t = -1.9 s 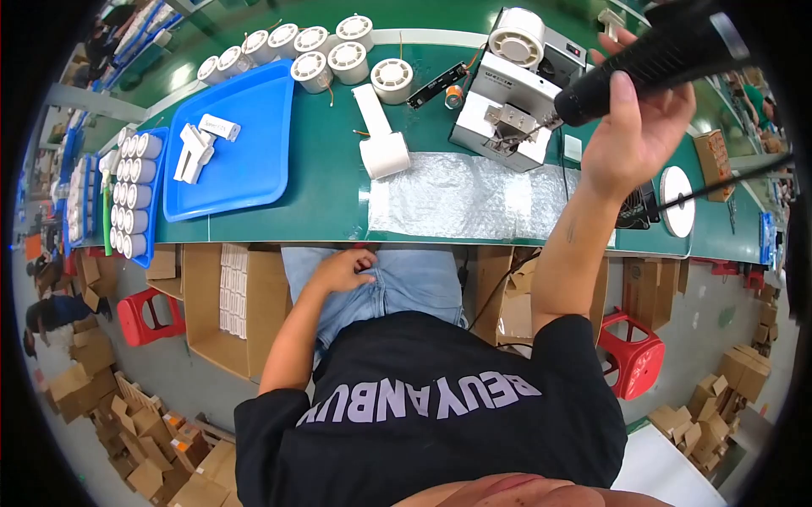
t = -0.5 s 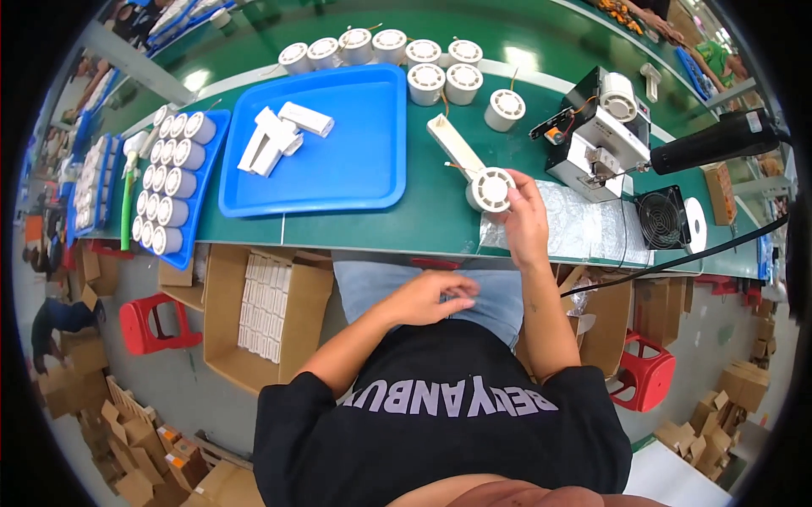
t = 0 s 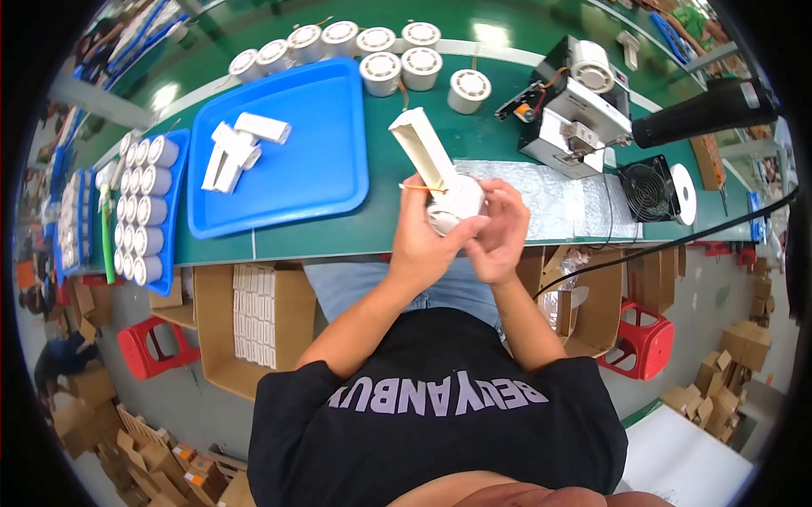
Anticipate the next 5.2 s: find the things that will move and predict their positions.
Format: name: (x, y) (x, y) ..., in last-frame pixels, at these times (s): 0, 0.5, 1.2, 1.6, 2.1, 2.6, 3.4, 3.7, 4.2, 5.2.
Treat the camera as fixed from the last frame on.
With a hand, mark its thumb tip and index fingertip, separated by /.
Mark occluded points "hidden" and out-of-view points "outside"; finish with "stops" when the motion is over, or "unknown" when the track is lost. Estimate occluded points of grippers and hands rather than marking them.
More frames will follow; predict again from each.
black electric screwdriver: (702, 114) (703, 115) (675, 83) (677, 146) (640, 145) (640, 150) (674, 102) (663, 146) (639, 137) (706, 141)
white handheld fan assembly: (440, 181) (513, 176) (514, 179) (509, 179) (504, 185) stops
left hand: (479, 220)/(444, 167) (495, 204)/(486, 181) (498, 210)/(488, 186) (505, 211)/(491, 188) (506, 216)/(495, 187) (506, 215)/(493, 189) (502, 212)/(487, 188) (508, 213)/(493, 189) (511, 214)/(494, 186) (500, 208)/(480, 182)
right hand: (462, 240)/(499, 192) (669, 95)/(723, 115) (693, 51)/(701, 49) (759, 168)/(700, 101) (753, 174)/(677, 86) (739, 171)/(669, 99) (719, 84)/(702, 66) (776, 175)/(712, 77) (751, 163)/(678, 79) unknown

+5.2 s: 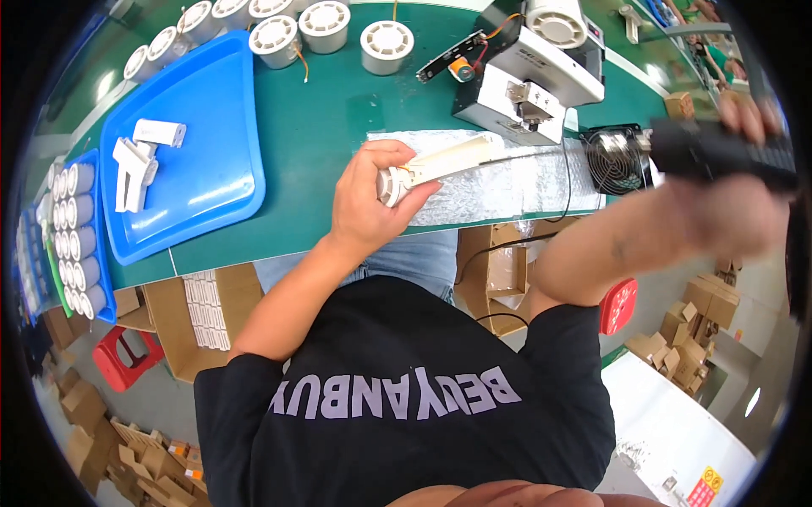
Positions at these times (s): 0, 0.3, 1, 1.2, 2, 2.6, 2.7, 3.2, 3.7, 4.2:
black electric screwdriver: (721, 152) (732, 121) (670, 183) (625, 135) (639, 136) (697, 128) (689, 103) stops
white handheld fan assembly: (429, 167) (427, 170) (429, 180) (431, 182) (427, 168) outside outside stops
white round fan head: outside outside outside outside outside outside outside (184, 9) (302, 286) (297, 277)
white plastic fan handle: (159, 133) (159, 133) (159, 133) (159, 133) (159, 133) (159, 133) (159, 133) (159, 133) (175, 118) (364, 173)
left hand: (431, 185)/(403, 158) (433, 186)/(400, 161) (434, 196)/(400, 170) (440, 194)/(401, 170) (437, 195)/(402, 159) outside outside (159, 6)/outside (279, 278)/(293, 270) (298, 272)/(314, 271)

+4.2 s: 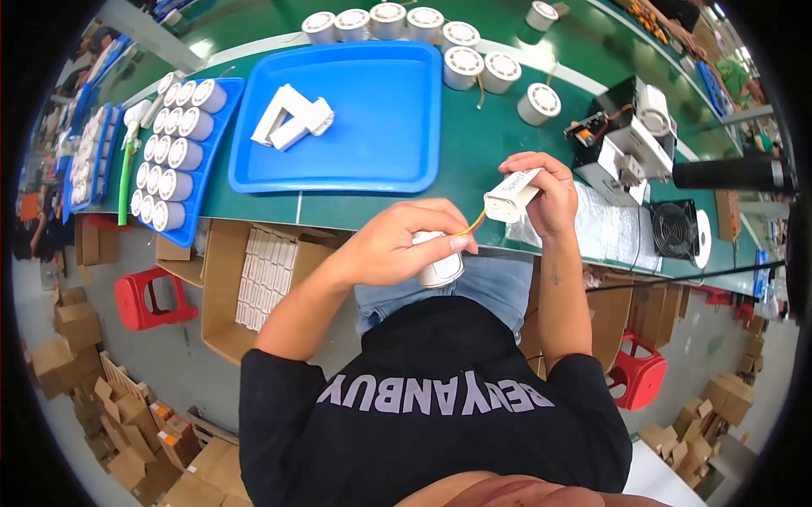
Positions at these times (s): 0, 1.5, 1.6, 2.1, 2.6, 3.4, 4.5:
black electric screwdriver: (730, 175) (730, 175) (730, 175) (730, 175) (730, 175) (724, 173) (715, 225)
white round fan head: (438, 259) (518, 210) (519, 212) (522, 215) (518, 211) (526, 217) (532, 212)
white plastic fan handle: (514, 193) (558, 197) (559, 197) (554, 190) (549, 195) (566, 215) (576, 209)
left hand: (463, 245)/(469, 251) (538, 229)/(531, 186) (541, 229)/(533, 186) (544, 228)/(534, 188) (540, 224)/(529, 182) (536, 203)/(536, 203) (542, 197)/(539, 195)
right hand: (527, 177)/(514, 167) (539, 218)/(555, 178) (541, 217)/(557, 176) (534, 216)/(550, 180) (531, 216)/(543, 183) (722, 165)/(751, 183) (772, 214)/(751, 165)

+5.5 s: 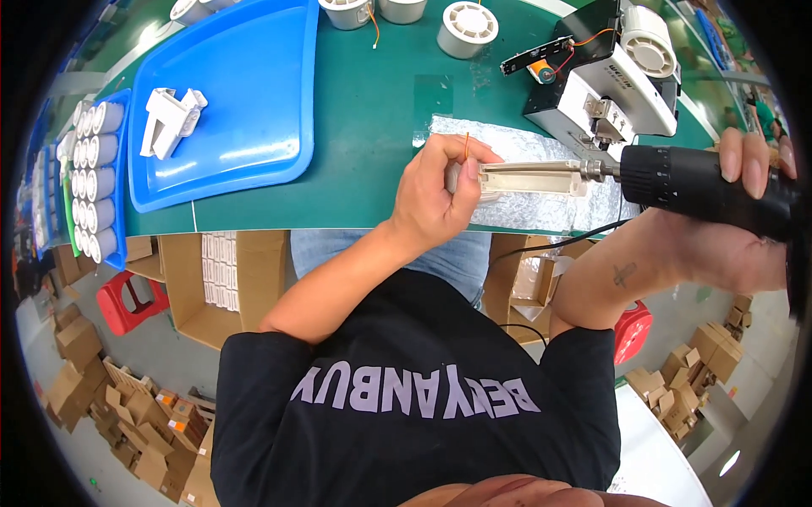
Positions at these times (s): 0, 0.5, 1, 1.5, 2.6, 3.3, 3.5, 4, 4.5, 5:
black electric screwdriver: (705, 186) (734, 212) (757, 136) (739, 248) (772, 195) (727, 213) (712, 205) (709, 222) (759, 298) (757, 198)
white round fan head: (464, 181) (471, 183) (481, 181) (473, 178) (475, 180) (471, 181) (472, 183) (471, 184) (450, 23) outside
white plastic fan handle: (533, 179) (532, 183) (528, 166) (533, 172) (525, 169) (529, 179) (536, 183) (538, 190) outside outside
left hand: (479, 162)/(472, 159) (477, 159)/(471, 154) (470, 155)/(468, 153) (477, 159)/(477, 156) (468, 156)/(466, 153) (485, 165)/(477, 163) (483, 163)/(478, 159) (480, 166)/(486, 161) outside (487, 34)/outside

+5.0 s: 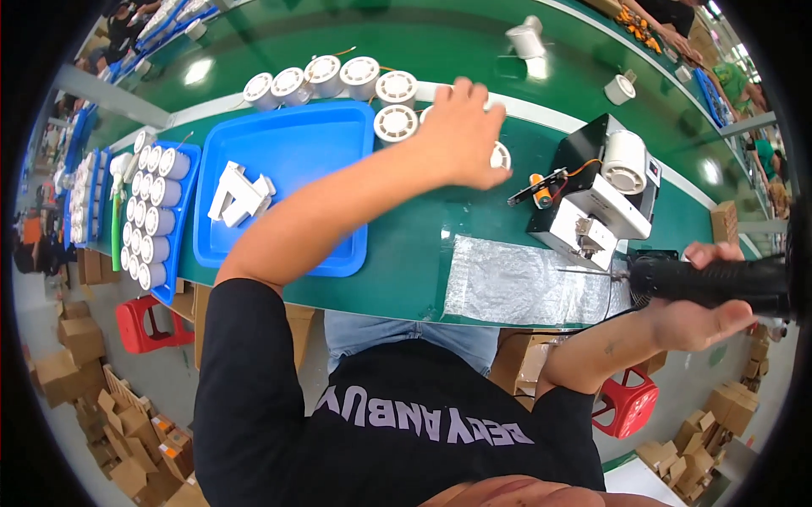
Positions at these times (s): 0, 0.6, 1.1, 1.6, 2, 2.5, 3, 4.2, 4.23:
black electric screwdriver: (710, 281) (721, 252) stops
white round fan head: (496, 158) (289, 278) (334, 315) (430, 337) (442, 319) (466, 294) (479, 295) (472, 292) (467, 295)
white plastic fan handle: (245, 190) (245, 190) (340, 172) (481, 262) (507, 276) (518, 297) (524, 295) (506, 292) (504, 297)
left hand: (505, 161)/(496, 108) (260, 278)/(270, 250) (327, 308)/(333, 304) (441, 334)/(445, 332) (458, 318)/(458, 308) (487, 327)/(493, 263) (496, 329)/(509, 263) (489, 303)/(487, 267) (485, 303)/(482, 271)
right hand: (751, 317)/(752, 252) (303, 190)/(295, 172) (343, 180)/(332, 131) (507, 259)/(474, 219) (524, 285)/(508, 234) (508, 311)/(535, 262) (508, 310)/(533, 270) (496, 306)/(512, 274) (494, 310)/(507, 279)

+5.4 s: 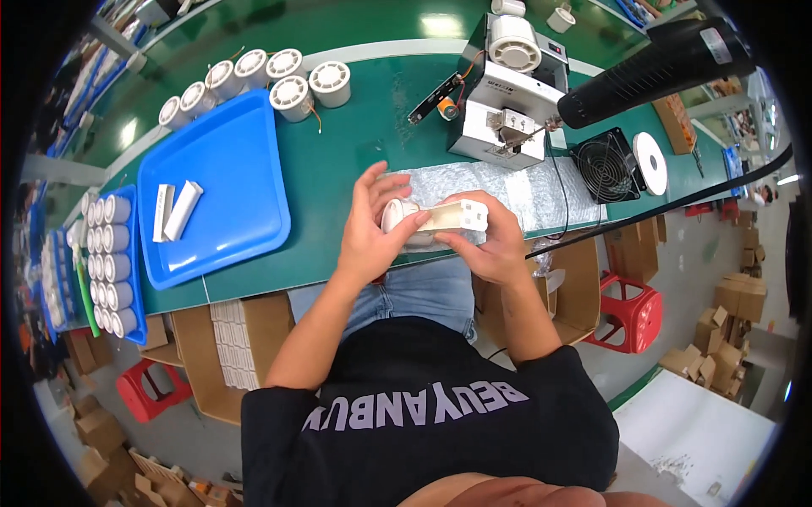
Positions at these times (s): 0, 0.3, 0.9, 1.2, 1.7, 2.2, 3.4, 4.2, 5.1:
black electric screwdriver: (650, 74) (647, 70) (610, 43) (623, 55) (615, 51) (592, 116) (651, 94) (611, 127) (592, 118)
white round fan head: (402, 219) (410, 226) (416, 219) (418, 222) (417, 220) (423, 224) stops
white plastic fan handle: (453, 217) (447, 205) (450, 194) (455, 196) stops
left hand: (421, 206)/(407, 182) (421, 207)/(422, 205) (404, 190)/(413, 195) (410, 192)/(416, 195) (407, 189)/(412, 191) (408, 192)/(414, 191) (407, 191)/(415, 192) (413, 191)/(419, 193) (416, 194)/(422, 197)
right hand: (443, 239)/(453, 205) (609, 88)/(674, 91) outside (638, 5)/(661, 1) outside (708, 115)/(622, 34) (717, 62)/(678, 19) (732, 116)/(623, 25) (724, 134)/(598, 33)

